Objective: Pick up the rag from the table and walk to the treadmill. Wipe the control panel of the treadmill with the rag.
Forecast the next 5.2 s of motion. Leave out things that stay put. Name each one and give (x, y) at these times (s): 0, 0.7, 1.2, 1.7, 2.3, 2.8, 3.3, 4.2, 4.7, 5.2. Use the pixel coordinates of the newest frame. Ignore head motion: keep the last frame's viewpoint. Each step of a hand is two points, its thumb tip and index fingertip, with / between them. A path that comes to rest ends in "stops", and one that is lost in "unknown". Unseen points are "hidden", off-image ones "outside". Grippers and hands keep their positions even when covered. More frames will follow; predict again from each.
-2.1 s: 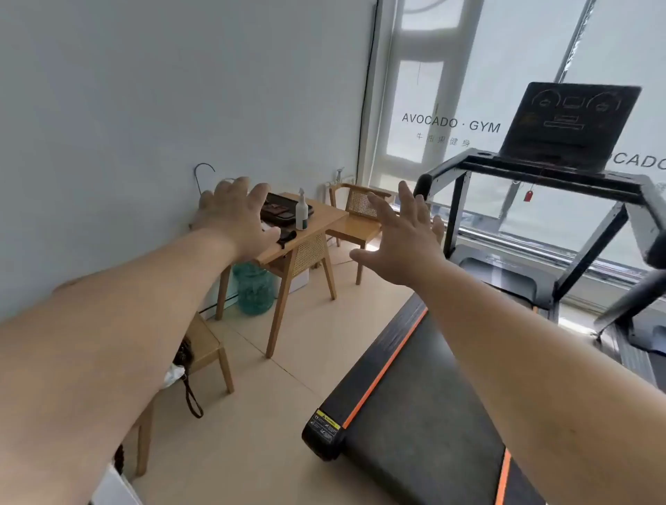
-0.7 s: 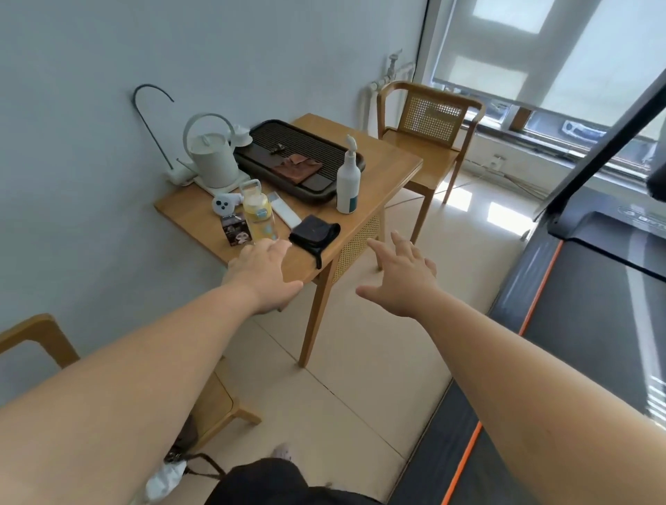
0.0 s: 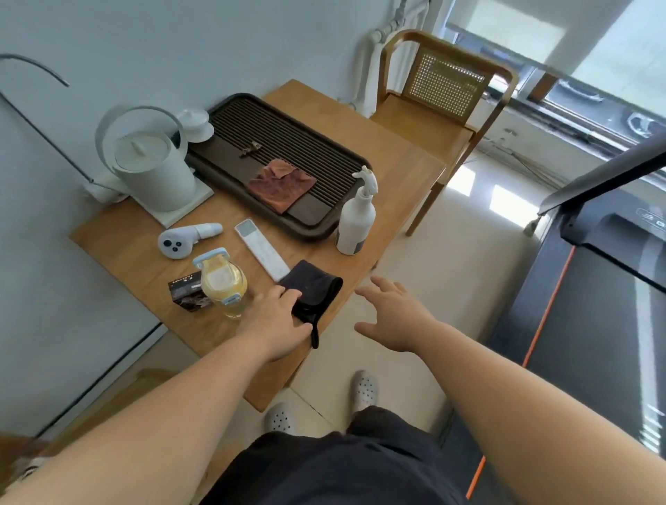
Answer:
yellow and dark gray rag: (311, 288) (306, 287) (365, 276) (524, 367) outside outside outside outside outside outside
left hand: (311, 321)/(298, 289) (319, 300)/(297, 283) (344, 270)/(344, 267) (515, 326)/(520, 330) outside outside outside outside outside outside
right hand: (354, 322)/(356, 284) (348, 293)/(325, 276) (377, 271)/(371, 267) (565, 350)/(566, 355) outside unknown

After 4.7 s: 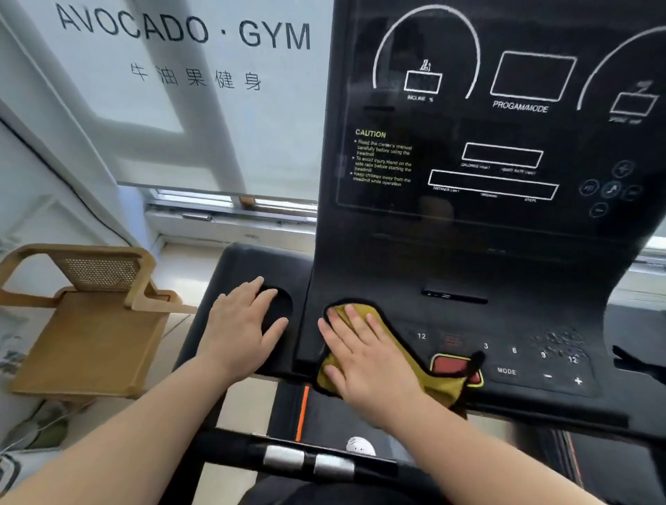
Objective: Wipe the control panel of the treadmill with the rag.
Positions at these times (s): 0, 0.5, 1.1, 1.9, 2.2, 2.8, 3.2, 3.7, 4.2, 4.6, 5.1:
yellow and dark gray rag: (380, 354) (367, 331) (376, 335) (343, 349) (393, 351) (396, 356) (401, 369) (354, 359) (400, 360) (413, 371) (561, 397)
left hand: (285, 316)/(272, 294) (285, 314)/(275, 282) (276, 314)/(274, 289) (275, 311)/(274, 288) (274, 311)/(274, 288) (274, 310)/(273, 289) (275, 311)/(273, 288) (275, 311)/(274, 288) (274, 310)/(273, 289) (309, 326)/(304, 294) (424, 363)/(406, 323)
right hand: (327, 365)/(327, 326) (314, 320)/(335, 272) (339, 326)/(366, 283) (300, 356)/(317, 311) (353, 344)/(385, 310) (354, 332)/(396, 302) (371, 363)/(394, 322) (310, 367)/(315, 324) (360, 326)/(405, 298) (386, 361)/(408, 327) (538, 362)/(596, 347)

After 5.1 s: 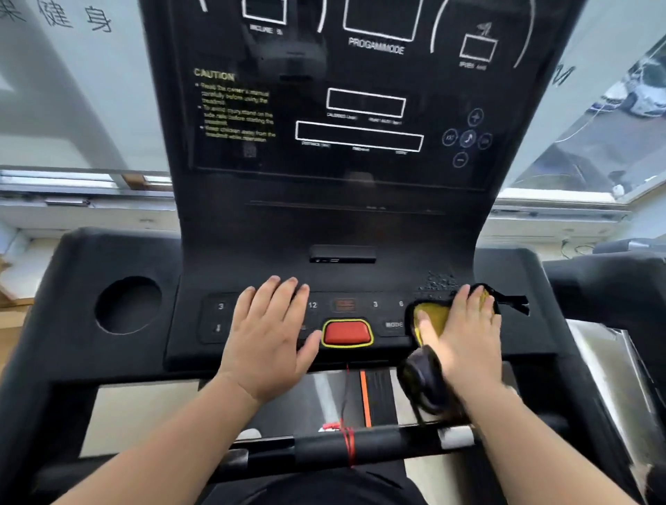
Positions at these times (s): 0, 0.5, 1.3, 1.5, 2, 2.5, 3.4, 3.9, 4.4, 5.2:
yellow and dark gray rag: (442, 338) (416, 338) (445, 341) (454, 331) (454, 339) (407, 333) (456, 332) (393, 334) (378, 334) (343, 340)
left hand: (313, 332)/(295, 295) (321, 316)/(293, 283) (319, 320)/(291, 293) (319, 321)/(291, 295) (319, 321)/(290, 296) (316, 321)/(290, 297) (315, 320)/(290, 297) (316, 321)/(292, 297) (224, 315)/(210, 290) (182, 308)/(194, 286)
right hand: (422, 311)/(469, 289) (402, 363)/(386, 320) (430, 375)/(427, 320) (421, 319)/(438, 270) (438, 369)/(441, 312) (391, 372)/(385, 311) (437, 370)/(438, 300) (370, 371)/(369, 294) (343, 364)/(358, 292) (298, 353)/(346, 296)

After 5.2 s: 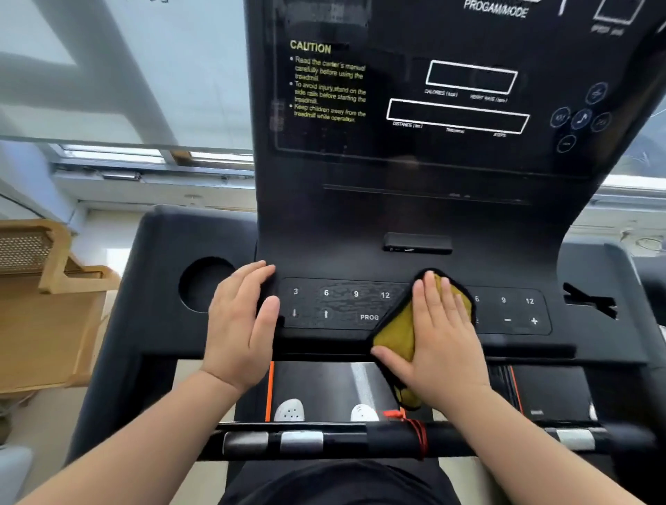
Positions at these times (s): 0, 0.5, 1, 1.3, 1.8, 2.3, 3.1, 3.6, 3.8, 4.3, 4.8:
yellow and dark gray rag: (418, 333) (292, 321) (306, 316) (306, 343) (291, 306) (307, 287) (335, 223) (355, 80) (347, 144) (418, 21) (449, 44)
left hand: (270, 294)/(273, 271) (234, 309)/(233, 279) (226, 301)/(231, 278) (223, 299)/(230, 272) (210, 289)/(223, 261) (220, 215)/(226, 195) (262, 108)/(257, 73) (220, 70)/(256, 54) (226, 65)/(254, 57) (233, 28)/(257, 49) outside
right hand: (374, 343)/(418, 287) (260, 347)/(278, 275) (257, 315)/(293, 250) (282, 385)/(287, 318) (250, 310)/(262, 243) (265, 277)/(287, 209) (314, 187)/(376, 135) (315, 37)/outside (317, 143)/(302, 76) outside (396, 7)/outside

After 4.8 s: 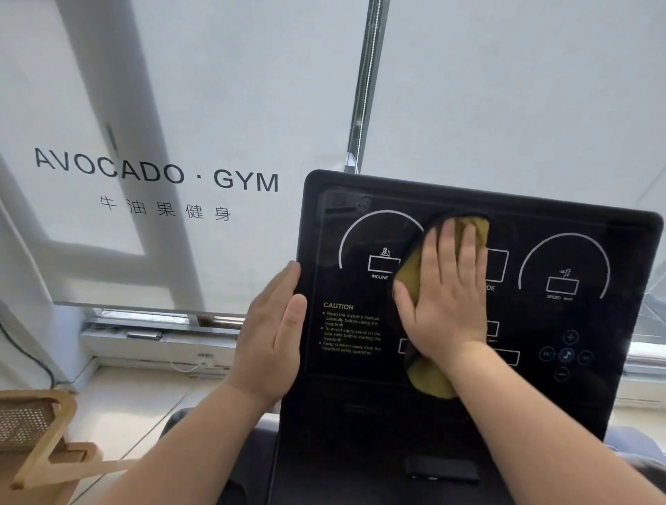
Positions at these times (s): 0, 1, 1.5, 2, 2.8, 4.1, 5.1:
yellow and dark gray rag: (439, 304) (388, 250) (406, 312) (344, 327) (359, 252) (414, 358) (390, 379)
left hand: (296, 295)/(298, 262) (288, 304)/(296, 275) (265, 308)/(302, 295) (246, 314)/(295, 299) (248, 313)/(297, 301) (238, 344)/(294, 333) (276, 371)/(292, 343)
right hand: (397, 280)/(435, 233) (349, 254)/(360, 193) (377, 325)/(361, 271) (309, 345)/(302, 286) (315, 248)/(325, 190) (373, 359)/(375, 304) (360, 383)/(375, 327)

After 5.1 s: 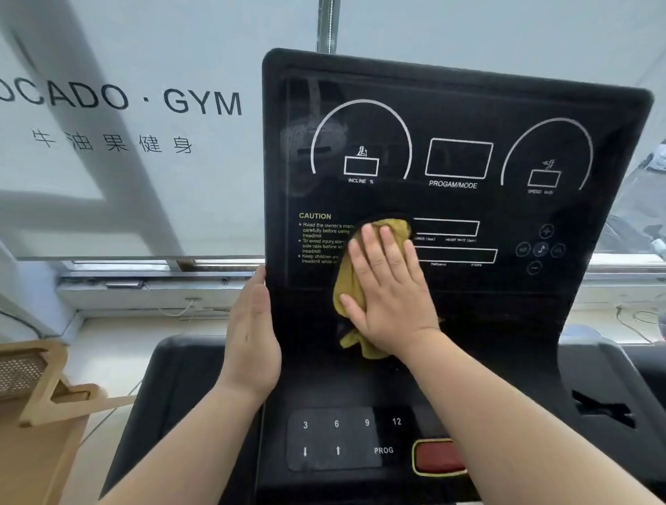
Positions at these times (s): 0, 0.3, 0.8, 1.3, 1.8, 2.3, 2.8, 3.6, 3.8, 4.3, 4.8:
yellow and dark gray rag: (373, 286) (450, 235) (401, 275) (522, 262) (461, 259) (531, 183) (450, 262) (452, 216) (463, 284) (584, 167) (524, 293)
left hand: (255, 281)/(270, 259) (257, 291)/(269, 266) (350, 285)/(312, 243) (422, 296)/(368, 259) (422, 292)/(373, 260) (421, 295)/(372, 260) (412, 291)/(372, 262) (414, 293)/(376, 262) (404, 294)/(367, 268) (480, 296)/(448, 251) (460, 301)/(444, 252)
right hand: (344, 294)/(356, 238) (414, 207)/(469, 155) (358, 287)/(349, 238) (483, 246)/(532, 190) (422, 279)/(410, 222) (487, 178)/(523, 104) (419, 281)/(404, 227) (415, 223)/(414, 158) (432, 298)/(421, 248) (540, 158)/(583, 87) (499, 311)/(485, 269)

